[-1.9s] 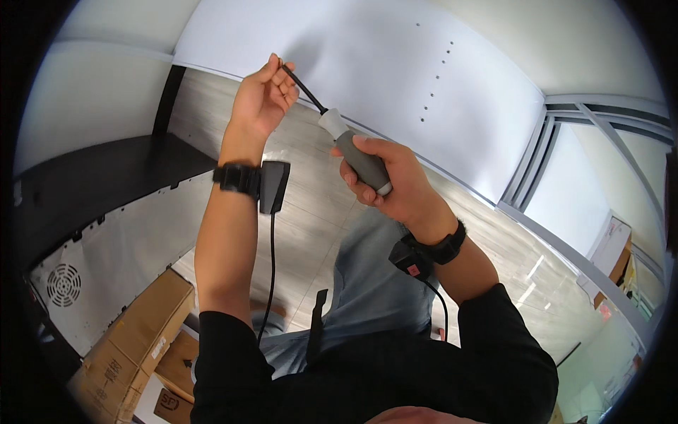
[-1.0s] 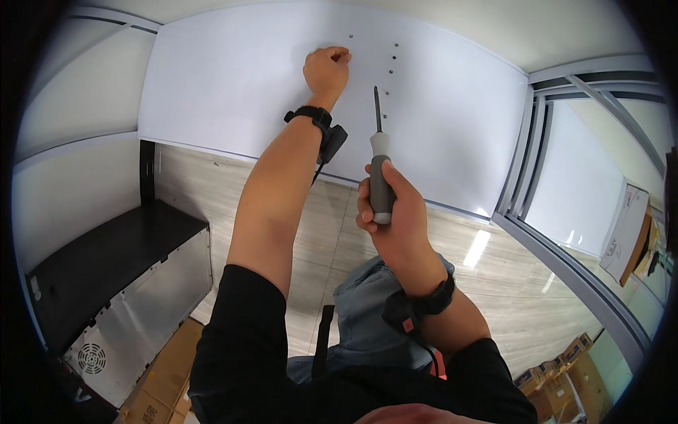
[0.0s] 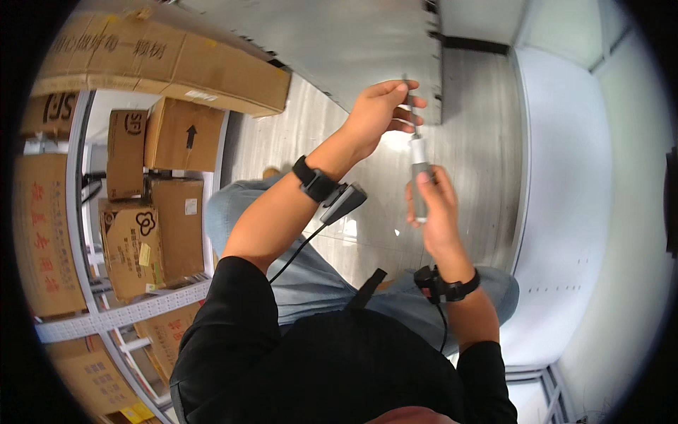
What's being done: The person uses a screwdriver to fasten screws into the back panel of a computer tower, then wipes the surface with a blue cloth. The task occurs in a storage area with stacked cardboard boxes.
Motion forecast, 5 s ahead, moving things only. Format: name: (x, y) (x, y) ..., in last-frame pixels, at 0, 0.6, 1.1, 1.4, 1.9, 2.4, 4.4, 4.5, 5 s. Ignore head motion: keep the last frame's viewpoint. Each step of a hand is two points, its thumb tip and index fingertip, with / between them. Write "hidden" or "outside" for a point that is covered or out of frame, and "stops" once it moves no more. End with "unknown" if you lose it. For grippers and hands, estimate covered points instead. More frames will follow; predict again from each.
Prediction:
gray-handled screwdriver: (418, 157) (281, 116) (272, 102) (271, 100) (271, 96) (276, 101) (272, 103) (274, 104) (284, 102)
small metal screw: hidden hidden (272, 41) (270, 42) (270, 40) (282, 37) (281, 37) (283, 36) (293, 35)
left hand: (403, 86)/(416, 87) (264, 61)/(282, 56) (269, 44)/(283, 43) (271, 44)/(283, 44) (272, 41)/(284, 45) (278, 50)/(288, 46) (282, 55)/(290, 47) stops
right hand: (422, 173)/(415, 176) (280, 130)/(280, 134) (274, 111)/(270, 118) (277, 108)/(266, 117) (288, 104)/(263, 112) (265, 118)/(277, 117) (257, 127)/(273, 115) (258, 130)/(273, 114) (266, 130)/(283, 116)

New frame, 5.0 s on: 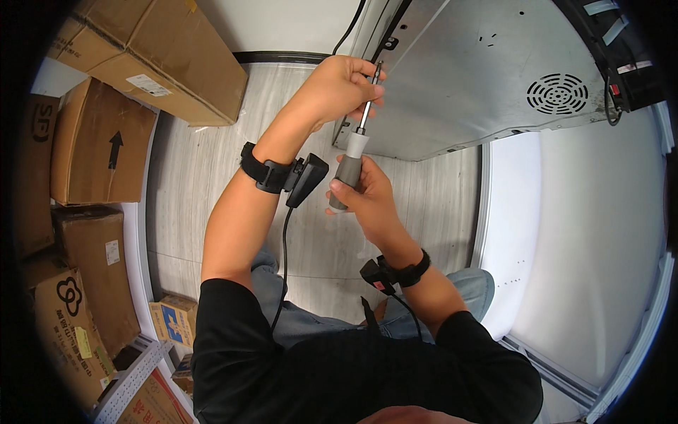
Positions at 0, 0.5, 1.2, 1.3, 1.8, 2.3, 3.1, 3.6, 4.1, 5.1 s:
gray-handled screwdriver: (355, 148) (356, 150) (352, 146) (353, 146) (351, 147) (358, 149) (477, 209) (516, 274) (499, 291) (503, 290)
small metal screw: (380, 63) (380, 62) (379, 62) (378, 63) (377, 62) (418, 94) (469, 146) (518, 233) (508, 253) (512, 256)
left hand: (383, 90)/(381, 79) (379, 86)/(380, 77) (374, 86)/(377, 81) (376, 86)/(377, 82) (380, 76)/(376, 81) (378, 63)/(375, 84) (469, 140)/(471, 137) (518, 227)/(516, 229) (505, 252)/(505, 251) (510, 251)/(510, 245)
right hand: (331, 182)/(337, 161) (343, 197)/(332, 163) (333, 192)/(330, 158) (330, 190)/(333, 162) (341, 196)/(334, 166) (329, 195)/(346, 169) (481, 225)/(477, 226) (520, 281)/(510, 283) (500, 297)/(492, 293) (503, 295)/(496, 290)

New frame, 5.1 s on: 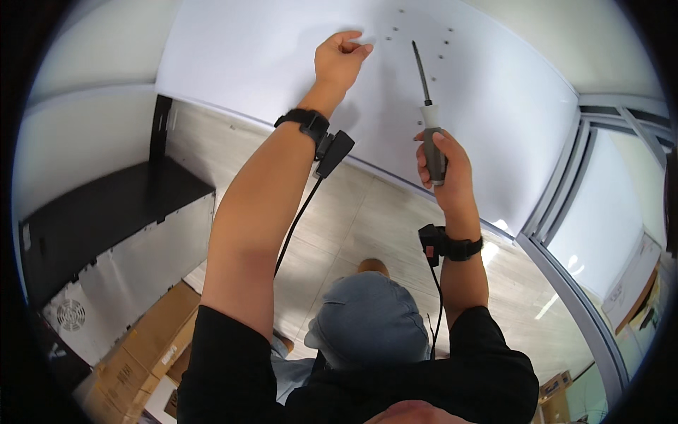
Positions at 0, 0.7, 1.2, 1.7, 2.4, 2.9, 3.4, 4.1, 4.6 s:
gray-handled screwdriver: (430, 121) (205, 346) (188, 345) (195, 342) (196, 345) (197, 347) (199, 336) (200, 325) (202, 326)
small metal screw: hidden hidden hidden (156, 315) (156, 318) (156, 319) (156, 308) (155, 300) (156, 299)
left hand: (369, 46)/(362, 38) (182, 312)/(174, 298) (158, 325)/(160, 316) (162, 320)/(161, 310) (161, 322)/(161, 314) (162, 326)/(163, 317) (169, 321)/(165, 310) stops
right hand: (438, 133)/(421, 139) (209, 358)/(217, 342) (195, 353)/(199, 344) (205, 351)/(202, 340) (205, 351)/(202, 344) (206, 356)/(205, 343) (209, 346)/(207, 333) (217, 338)/(214, 325) (216, 338)/(212, 323)

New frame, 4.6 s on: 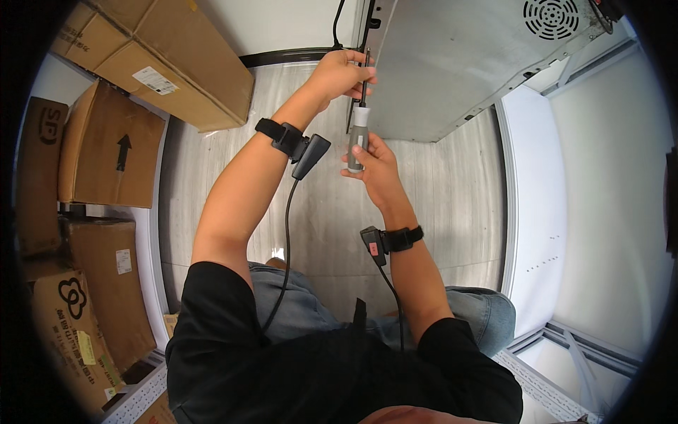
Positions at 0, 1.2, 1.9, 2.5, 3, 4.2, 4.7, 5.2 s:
gray-handled screwdriver: (360, 120) (375, 138) (567, 201) (526, 262) (524, 265) (498, 197) (404, 200) (400, 190)
small metal screw: (369, 52) (381, 69) (520, 143) (521, 212) (525, 224) hidden hidden hidden
left hand: (374, 70)/(368, 63) (376, 62)/(383, 68) (533, 143)/(532, 148) (526, 213)/(526, 211) (527, 225)/(528, 224) (446, 151)/(459, 159) (411, 141)/(418, 147) (404, 132)/(409, 137)
right hand: (355, 145)/(353, 134) (371, 161)/(372, 146) (583, 208)/(569, 218) (530, 270)/(523, 269) (527, 273)/(520, 272) (514, 207)/(504, 209) (400, 212)/(397, 212) (405, 202)/(391, 201)

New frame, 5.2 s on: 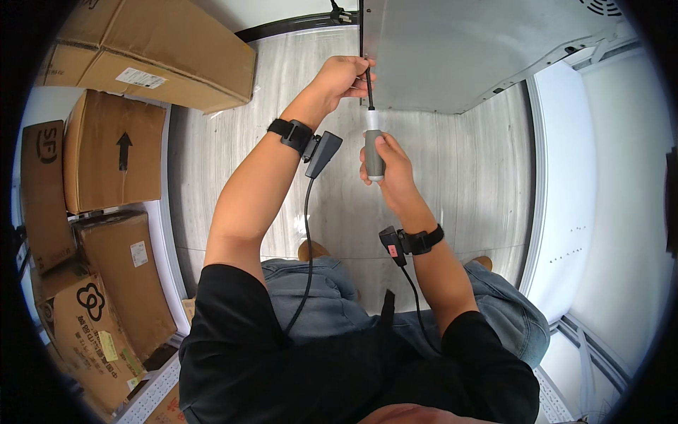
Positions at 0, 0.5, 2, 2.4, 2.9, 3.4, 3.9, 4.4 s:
right hand: (380, 136)/(366, 139) (387, 134)/(365, 134) (352, 145)/(358, 136) (357, 154)/(356, 136) (370, 151)/(354, 136) (352, 153)/(358, 145) (354, 152)/(351, 138) (374, 156)/(374, 142)

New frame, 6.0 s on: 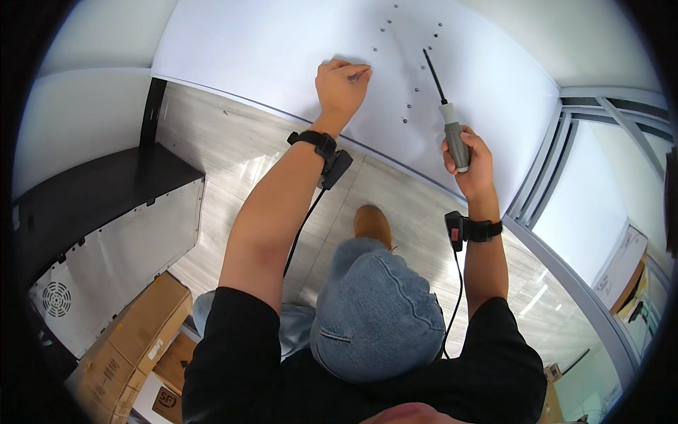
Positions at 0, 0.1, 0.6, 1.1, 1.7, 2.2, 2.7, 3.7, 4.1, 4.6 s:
gray-handled screwdriver: (449, 117) (445, 117) (411, 113) (213, 314) (238, 287) (241, 283) (241, 281) (249, 269) (249, 268) (246, 275)
small metal screw: hidden hidden hidden hidden hidden (208, 251) (210, 251) (217, 239) stops
left hand: (366, 72)/(365, 67) (367, 71)/(367, 65) (335, 90)/(324, 72) (208, 260)/(216, 246) (213, 260)/(216, 249) (210, 257)/(212, 247) (210, 254)/(213, 250) (219, 250)/(219, 246) stops
right hand: (465, 132)/(452, 131) (462, 132)/(449, 132) (436, 126)/(424, 128) (209, 328)/(223, 312) (243, 293)/(248, 286) (247, 290)/(249, 282) (249, 286)/(249, 283) (260, 284)/(257, 274) (261, 289)/(264, 278) (257, 290)/(254, 279)

